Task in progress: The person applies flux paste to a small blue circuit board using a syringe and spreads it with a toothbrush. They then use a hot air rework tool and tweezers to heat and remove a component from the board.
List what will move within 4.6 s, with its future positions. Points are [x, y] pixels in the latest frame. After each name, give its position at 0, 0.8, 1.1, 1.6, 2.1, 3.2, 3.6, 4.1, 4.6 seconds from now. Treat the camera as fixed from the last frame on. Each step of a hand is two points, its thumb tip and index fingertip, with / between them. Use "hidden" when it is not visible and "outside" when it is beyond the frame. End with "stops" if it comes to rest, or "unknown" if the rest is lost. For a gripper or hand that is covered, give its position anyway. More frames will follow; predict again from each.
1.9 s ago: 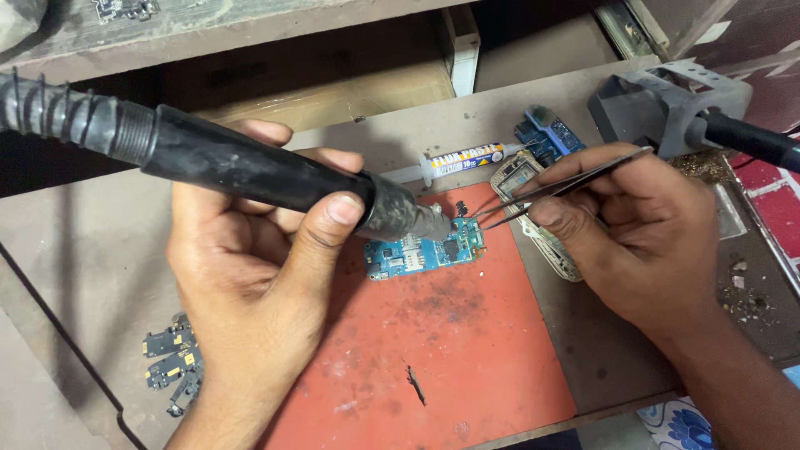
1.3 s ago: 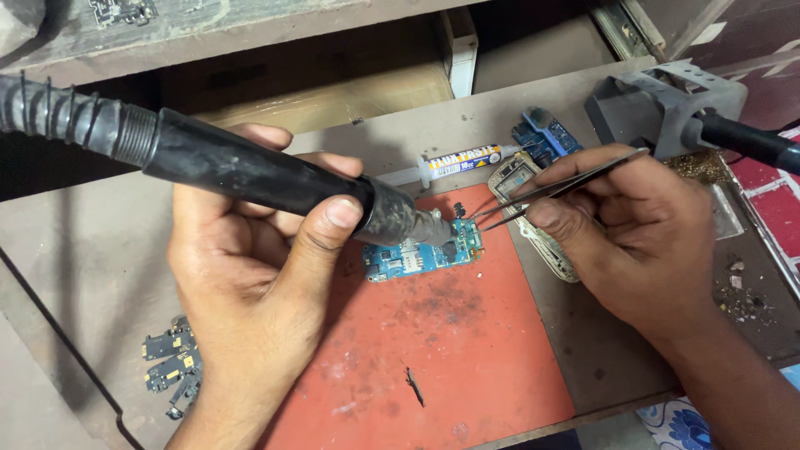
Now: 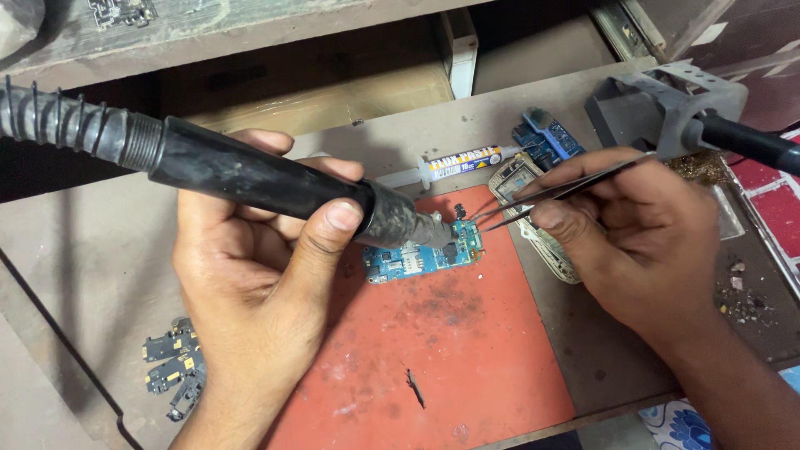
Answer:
right hand: [543, 211]/[550, 178] [539, 215]/[544, 181] [540, 215]/[544, 183] [538, 215]/[541, 186] [539, 207]/[545, 186] [539, 208]/[542, 189] stops

